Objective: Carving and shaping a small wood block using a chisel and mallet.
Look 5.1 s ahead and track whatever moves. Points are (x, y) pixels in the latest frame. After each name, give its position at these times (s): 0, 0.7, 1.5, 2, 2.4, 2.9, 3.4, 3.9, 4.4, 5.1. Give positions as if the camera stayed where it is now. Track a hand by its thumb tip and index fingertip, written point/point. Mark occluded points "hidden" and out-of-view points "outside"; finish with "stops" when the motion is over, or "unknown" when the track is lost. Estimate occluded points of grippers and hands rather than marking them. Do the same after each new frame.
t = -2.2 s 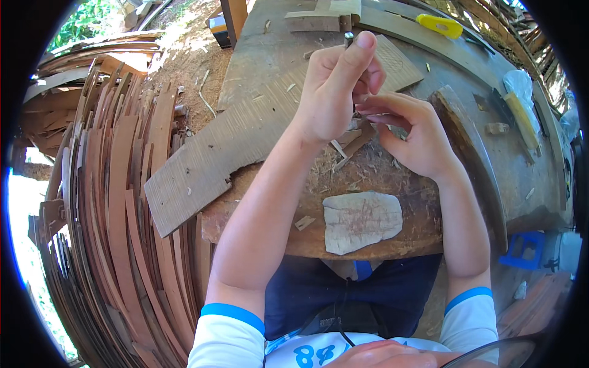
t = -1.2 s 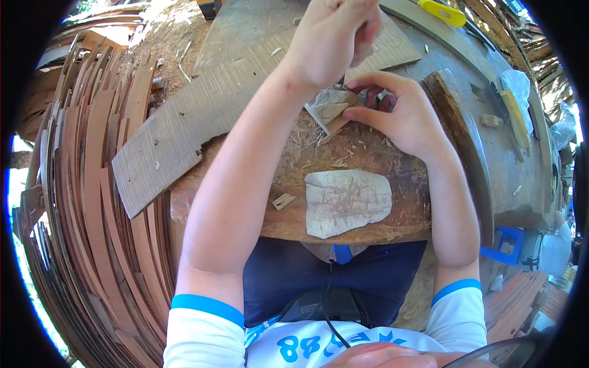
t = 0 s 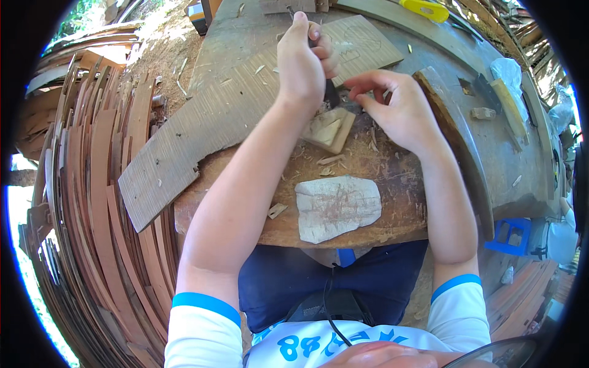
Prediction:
dark metal chisel: (315, 57) (313, 52) (350, 66) (370, 74) (365, 82) (358, 81) (382, 78) (370, 71) (362, 78) (372, 83)
small carved wood block: (329, 129) (351, 113) (354, 116) (364, 117) (356, 120) (351, 120) (355, 121) (358, 117) (353, 120) (361, 119)
long wooden club mallet: (456, 143) (456, 143) (456, 143) (456, 143) (456, 143) (456, 143) (456, 143) (456, 143) (456, 143) (444, 109)
left hand: (299, 14)/(312, 35) (271, 8)/(320, 31) (334, 20)/(360, 79) (381, 54)/(371, 97) (381, 95)/(360, 97) (374, 84)/(361, 90) (384, 47)/(393, 60) (376, 56)/(389, 72) (377, 97)/(356, 97) (377, 90)/(361, 89)
right hand: (354, 105)/(345, 87) (354, 138)/(342, 77) (372, 120)/(355, 77) (375, 118)/(359, 86) (372, 118)/(352, 86) (355, 122)/(341, 80) (369, 125)/(353, 103) (367, 124)/(346, 89) (363, 123)/(339, 82) (450, 130)/(471, 118)

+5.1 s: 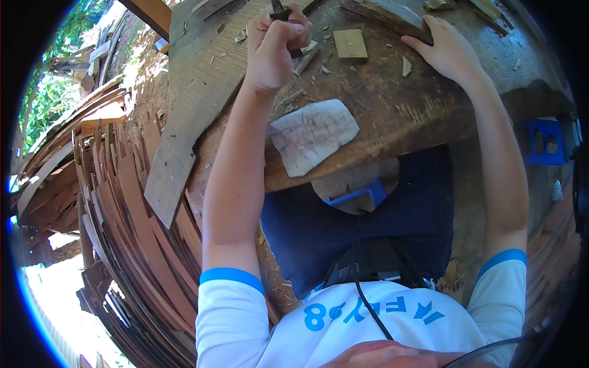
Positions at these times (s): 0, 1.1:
long wooden club mallet: (396, 17) (398, 54)
left hand: (290, 25)/(282, 33) (307, 7)/(305, 20)
right hand: (413, 33)/(429, 13) outside

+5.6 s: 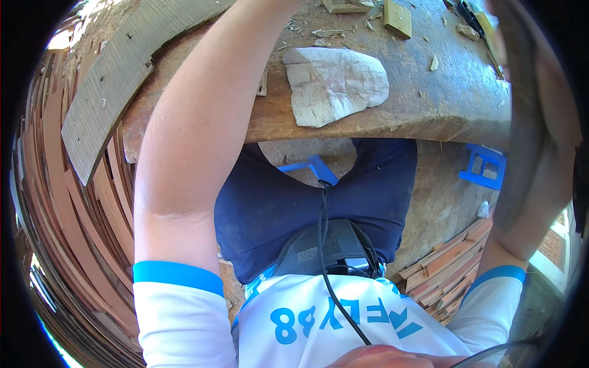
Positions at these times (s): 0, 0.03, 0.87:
long wooden club mallet: (525, 110) (519, 100) (532, 100)

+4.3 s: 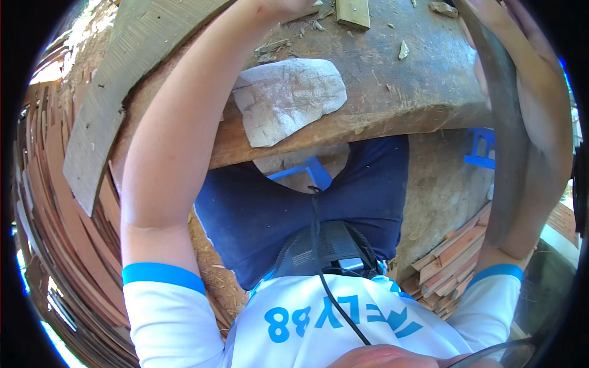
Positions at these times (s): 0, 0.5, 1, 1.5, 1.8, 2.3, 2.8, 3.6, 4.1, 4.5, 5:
small carved wood block: (302, 9) (302, 9) (302, 9) (302, 9) (302, 9) (308, 39) (350, 48) (404, 33) (372, 44) (372, 54) (371, 51)
long wooden club mallet: (506, 115) (412, 9) outside outside stops
left hand: outside outside outside outside outside outside outside outside outside outside/(348, 6) (408, 7)/(370, 18)
right hand: (500, 35)/outside outside outside (331, 43)/outside (358, 43)/(358, 13) (350, 63)/(342, 24) (360, 91)/(365, 52) (415, 58)/(430, 29) (383, 79)/(371, 51) (389, 80)/(374, 53) (404, 72)/(399, 40)

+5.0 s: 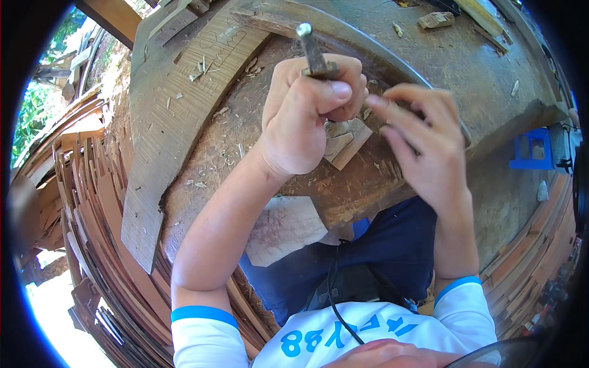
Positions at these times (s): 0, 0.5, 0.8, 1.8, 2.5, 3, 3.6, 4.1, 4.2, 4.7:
dark metal chisel: (320, 74) (352, 140) (353, 149) (342, 149) (303, 118) (331, 168) (333, 174) (332, 154) (335, 160) (322, 172)
long wooden club mallet: (359, 46) (375, 61) (412, 168) (385, 234) (427, 281) (391, 290) (362, 270) (364, 245) (370, 273) (374, 302)
left hand: (347, 91)/(322, 109) (369, 151)/(355, 137) (362, 163)/(364, 151) (370, 186)/(355, 165) (348, 134)/(294, 128) (363, 163)/(324, 162) (373, 187)/(336, 185) (368, 173)/(339, 169) (371, 176)/(339, 175) (351, 181)/(312, 174)
right hand: (389, 132)/(371, 105) (445, 164)/(463, 123) (405, 251)/(427, 195) (397, 243)/(414, 222) (404, 263)/(423, 230) (395, 270)/(421, 232) (382, 268)/(402, 237) (385, 259)/(401, 226) (387, 266)/(406, 236) (383, 285)/(390, 260)

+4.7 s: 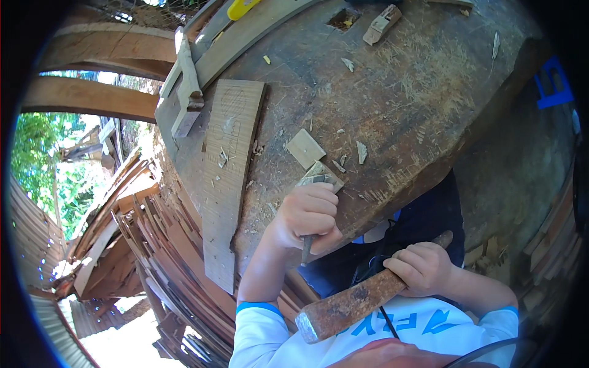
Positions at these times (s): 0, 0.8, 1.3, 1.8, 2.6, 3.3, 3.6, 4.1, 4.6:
dark metal chisel: (311, 221) (298, 220) (314, 225) (319, 223) (321, 215) (286, 214) (298, 223) (312, 220) (306, 223)
long wooden club mallet: (368, 294) (351, 286) (350, 299) (362, 276) (360, 275) (340, 288) (336, 276) (347, 290) (348, 288)
left hand: (334, 219)/(304, 225) (323, 220)/(293, 220) (339, 226)/(314, 231) (342, 220)/(318, 230) (347, 214)/(324, 223) (308, 214)/(280, 213) (319, 220)/(293, 223) (336, 219)/(314, 225) (333, 215)/(309, 223)
right hand: (391, 279)/(386, 262) (376, 280)/(371, 252) (379, 275)/(379, 259) (390, 269)/(389, 253) (387, 273)/(386, 252) (367, 284)/(355, 261) (366, 272)/(356, 253) (375, 274)/(371, 254) (375, 280)/(374, 261)

